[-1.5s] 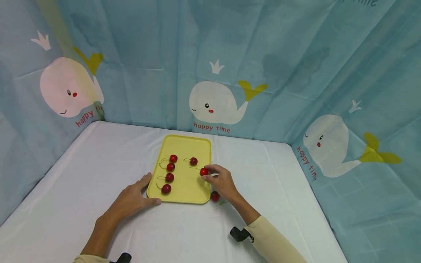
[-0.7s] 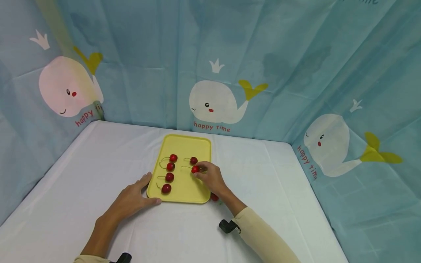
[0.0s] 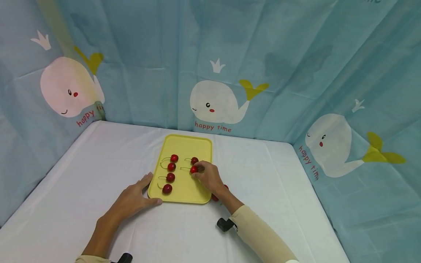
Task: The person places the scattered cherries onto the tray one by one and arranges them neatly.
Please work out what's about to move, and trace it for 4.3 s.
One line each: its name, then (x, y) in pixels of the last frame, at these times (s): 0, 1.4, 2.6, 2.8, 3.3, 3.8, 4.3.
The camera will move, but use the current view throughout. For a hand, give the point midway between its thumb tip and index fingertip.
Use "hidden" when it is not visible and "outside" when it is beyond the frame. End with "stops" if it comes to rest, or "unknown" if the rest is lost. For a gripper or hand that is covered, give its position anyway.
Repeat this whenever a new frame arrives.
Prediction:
red cherry with stem: (225, 188) (225, 188) (225, 188) (225, 188) (225, 188) (227, 189) (232, 194)
right hand: (188, 171) (189, 172) (209, 177) (212, 179) (216, 185) (220, 190) (226, 195)

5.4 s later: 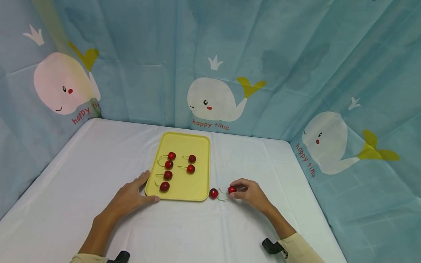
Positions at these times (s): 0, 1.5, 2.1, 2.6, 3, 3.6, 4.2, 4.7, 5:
red cherry with stem: (232, 191) (202, 186) (194, 180) (192, 179) stops
right hand: (226, 193) (195, 188) (186, 183) (183, 181) (183, 182) (182, 181) (185, 180) (187, 178) (191, 178)

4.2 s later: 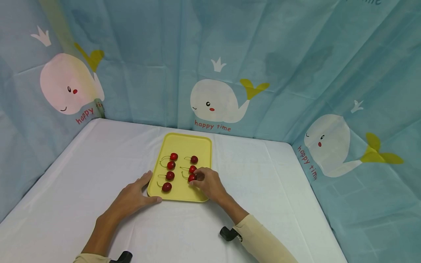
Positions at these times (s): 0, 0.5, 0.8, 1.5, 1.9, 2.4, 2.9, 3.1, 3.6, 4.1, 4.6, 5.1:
red cherry with stem: (215, 195) (215, 195) (215, 195) (215, 195) (215, 195) (215, 195) (216, 194) (217, 194) (220, 192) (216, 191) (210, 191) (201, 188)
right hand: (187, 180) (189, 179) (193, 179) (205, 181) (210, 184) (211, 191) (210, 195) (210, 195) (212, 192) (209, 192) (204, 193) (193, 190)

